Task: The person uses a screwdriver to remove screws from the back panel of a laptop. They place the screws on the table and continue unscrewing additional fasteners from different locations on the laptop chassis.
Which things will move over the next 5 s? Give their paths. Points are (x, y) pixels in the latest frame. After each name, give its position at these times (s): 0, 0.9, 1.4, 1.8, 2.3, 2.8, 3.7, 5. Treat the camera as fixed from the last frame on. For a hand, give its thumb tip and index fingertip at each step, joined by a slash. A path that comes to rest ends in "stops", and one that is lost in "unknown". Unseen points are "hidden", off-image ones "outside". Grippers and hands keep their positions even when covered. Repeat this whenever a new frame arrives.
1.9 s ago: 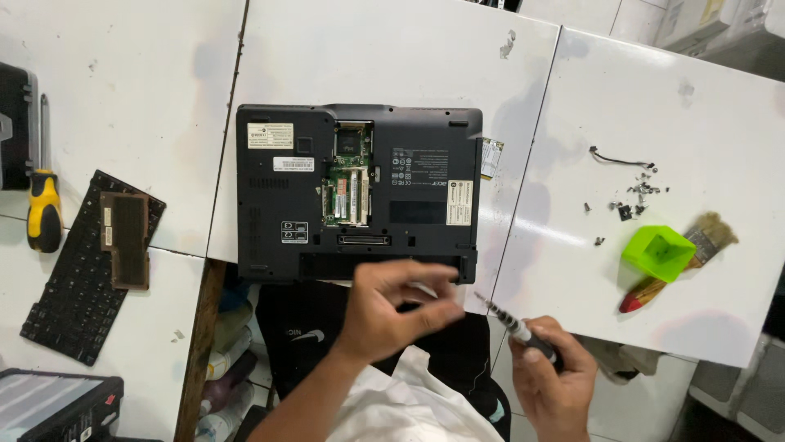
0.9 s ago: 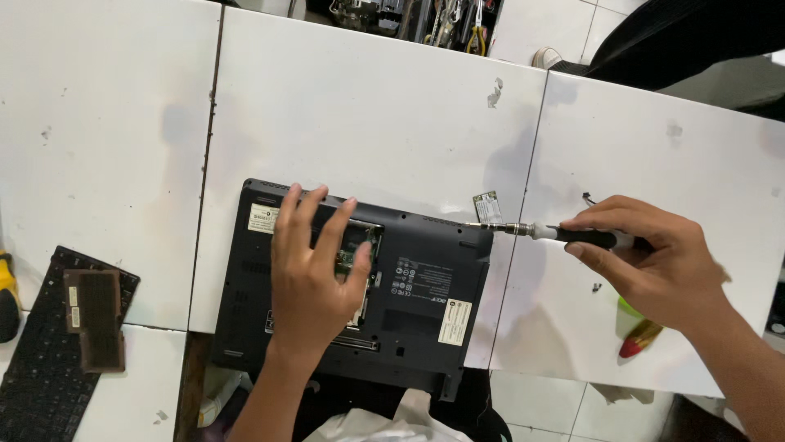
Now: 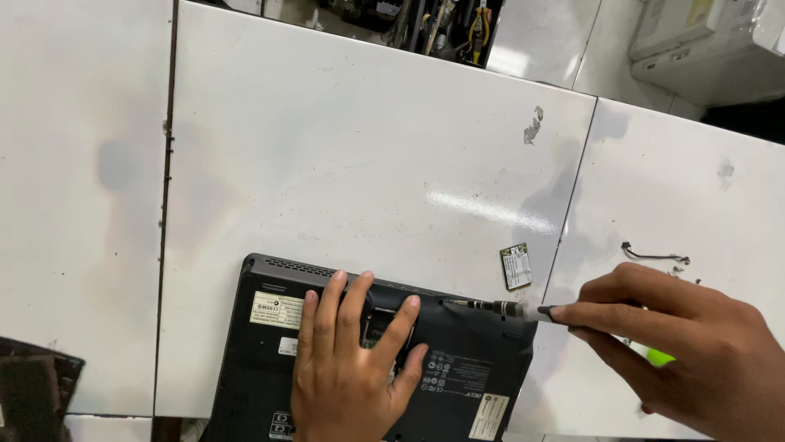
black and silver precision screwdriver: (535, 313) (489, 327) (483, 317) (480, 320) (471, 335) (452, 328) (446, 343) (479, 295)
left hand: (424, 342)/(415, 299) (422, 342)/(413, 300) (418, 339)/(410, 301) (418, 339)/(408, 303) (419, 336)/(409, 301) (419, 337)/(408, 300) (419, 334)/(408, 297) (417, 321)/(407, 296)
right hand: (586, 326)/(563, 314) outside/(502, 332) (504, 356)/(481, 299) (498, 323)/(519, 334) (479, 354)/(474, 326) (486, 346)/(487, 335) (453, 346)/(452, 346) (472, 261)/(521, 297)

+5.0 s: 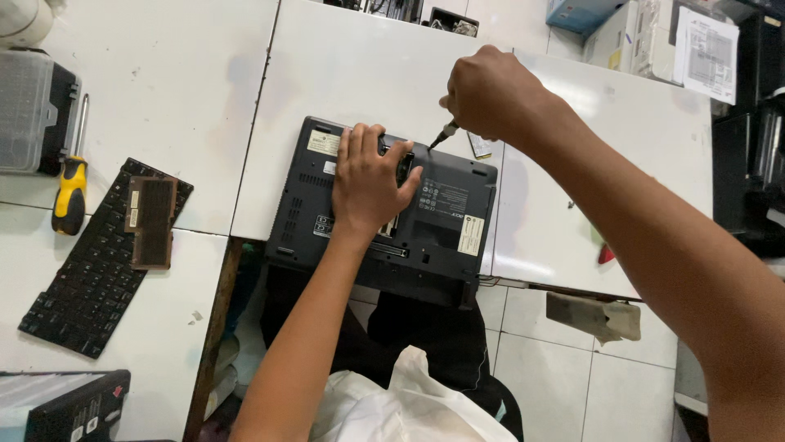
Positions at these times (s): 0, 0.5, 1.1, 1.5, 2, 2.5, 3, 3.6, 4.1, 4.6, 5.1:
black and silver precision screwdriver: (451, 126) (433, 146) (442, 137) (446, 136) (448, 132) (444, 133) (447, 134) (443, 134) (447, 126) (443, 132) (440, 145)
left hand: (417, 169)/(409, 147) (417, 170)/(408, 147) (418, 170)/(409, 147) (418, 169)/(408, 147) (418, 168)/(407, 148) (420, 168)/(410, 147) (418, 167)/(408, 147) (419, 168)/(407, 146) (424, 157)/(411, 137) (440, 142)/(444, 121) (408, 171)/(406, 147)
right hand: (444, 101)/(475, 120) (438, 136)/(423, 112) (453, 126)/(445, 134) (453, 114)/(449, 122) (444, 114)/(452, 100) (454, 137)/(422, 114) (459, 134)/(436, 129) (458, 113)/(471, 119) (450, 108)/(463, 111) (450, 114)/(454, 118) (458, 138)/(472, 150)

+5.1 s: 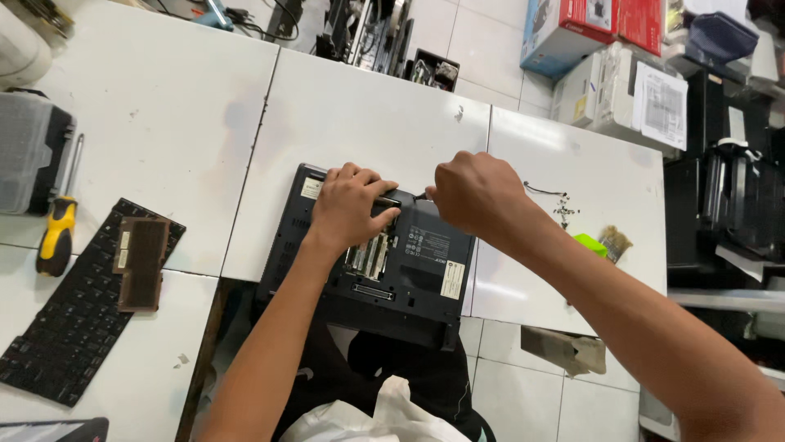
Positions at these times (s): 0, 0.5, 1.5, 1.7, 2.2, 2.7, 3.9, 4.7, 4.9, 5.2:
black and silver precision screwdriver: (426, 195) (433, 196) (493, 239) (495, 238) (499, 202) (533, 245) (522, 248) (531, 315) (529, 334) (507, 354)
black laptop: (368, 255) (373, 247) (382, 227) (382, 242) stops
tiny screw: hidden hidden hidden hidden hidden hidden hidden (496, 280) (477, 312) (450, 330)
left hand: (394, 213)/(392, 189) (394, 213)/(390, 198) (401, 197)/(395, 192) (397, 215)/(395, 198) (384, 208)/(389, 189) (389, 201)/(385, 186) (545, 207)/(548, 206) (495, 299)/(496, 288) (469, 318)/(470, 311) (446, 340)/(444, 335)
right hand: (442, 191)/(454, 201) (457, 199)/(456, 204) (515, 229)/(512, 231) (520, 230)/(518, 232) (496, 211)/(505, 201) (532, 255)/(537, 244) (519, 247)/(521, 240) (534, 324)/(538, 313) (534, 344)/(540, 332) (510, 366)/(518, 352)

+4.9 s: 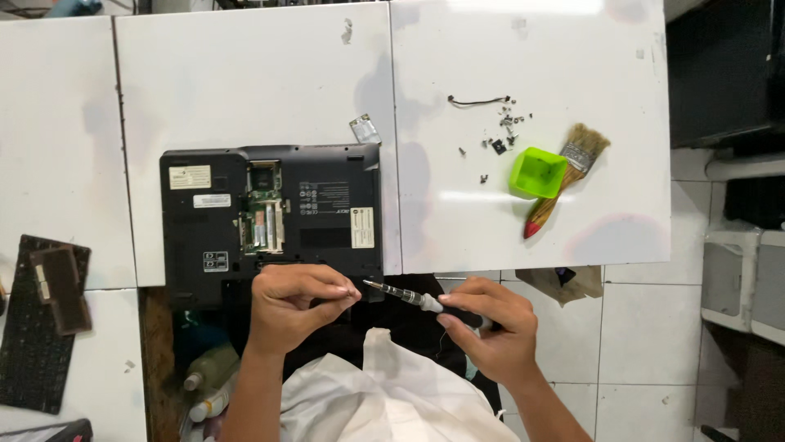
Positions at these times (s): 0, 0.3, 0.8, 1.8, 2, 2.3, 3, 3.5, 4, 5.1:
black and silver precision screwdriver: (433, 304) (400, 336) (364, 388) (345, 407) (366, 403) (366, 408) (340, 399) (360, 363) (368, 356) (365, 346)
tiny screw: (359, 295) (327, 322) (283, 393) (279, 409) (283, 421) (254, 436) (269, 393) (284, 357) (283, 346) (311, 329)
left hand: (354, 302)/(345, 298) (326, 333)/(317, 331) (283, 400)/(274, 398) (275, 419)/(271, 416) (280, 432)/(279, 429) outside/(248, 433) (268, 402)/(267, 392) (284, 363)/(279, 360) (286, 353)/(283, 348) (306, 324)/(316, 333)
right hand: (440, 315)/(445, 300) (407, 347)/(410, 333) (375, 398)/(371, 383) (353, 419)/(349, 401) (372, 404)/(370, 400) (371, 411)/(369, 398) (346, 412)/(342, 394) (372, 373)/(387, 364) (377, 360)/(377, 353) (367, 359)/(370, 339)

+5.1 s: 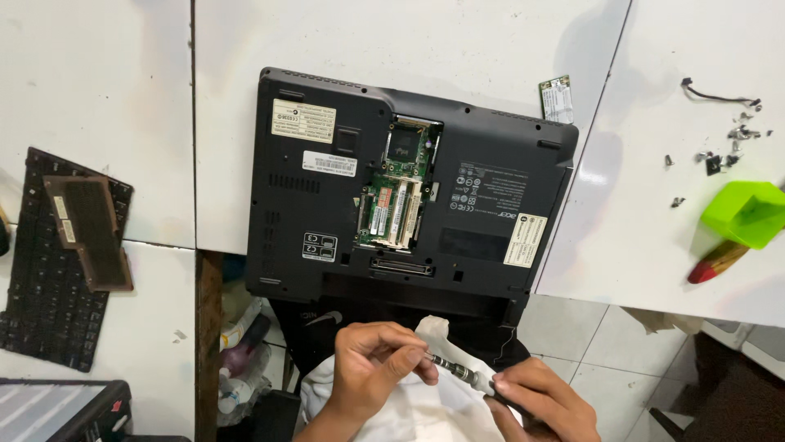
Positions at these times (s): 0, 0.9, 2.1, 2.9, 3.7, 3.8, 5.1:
black and silver precision screwdriver: (485, 383) (484, 371) (462, 315) (422, 306) (412, 294) (406, 293) (531, 353)
tiny screw: (426, 354) (421, 339) (403, 279) (389, 275) hidden hidden hidden
left hand: (422, 349)/(428, 357) (442, 355)/(443, 345) (347, 257)/(356, 260) (346, 262)/(359, 263) (353, 258)/(354, 260) (354, 259)/(355, 258) (440, 346)/(432, 310)
right hand: (483, 396)/(498, 380) (488, 386)/(494, 362) (480, 345)/(468, 319) (444, 353)/(413, 300) (414, 311)/(443, 338) (425, 319)/(419, 314) (538, 372)/(546, 346)

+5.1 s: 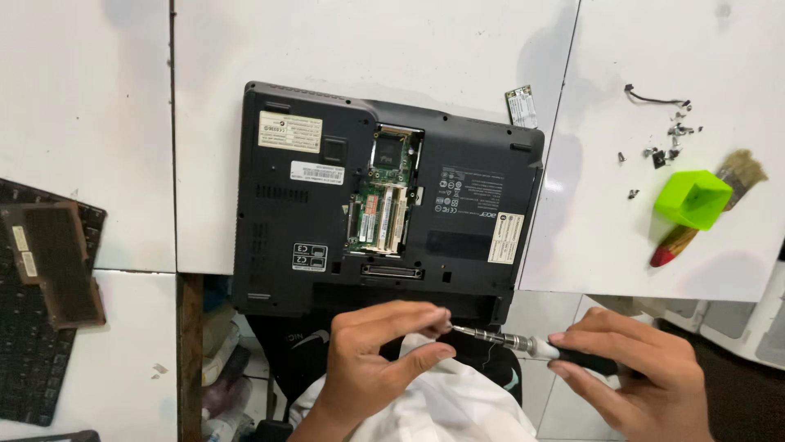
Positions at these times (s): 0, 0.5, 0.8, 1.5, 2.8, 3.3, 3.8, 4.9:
black and silver precision screwdriver: (541, 349) (545, 352) (551, 359) (549, 370) (504, 303) (473, 314) (471, 310) (548, 317)
left hand: (455, 350)/(444, 314) (472, 345)/(463, 330) (475, 354)/(472, 341) (476, 351)/(474, 345) (420, 246)/(427, 248) (414, 243)/(421, 248) (409, 240)/(419, 248) (430, 259)/(433, 244)
right hand: (550, 366)/(554, 340) (554, 367)/(557, 340) (559, 372)/(554, 347) (564, 382)/(553, 361) (523, 320)/(513, 295) (489, 305)/(513, 350) (495, 323)/(488, 304) (561, 337)/(551, 305)

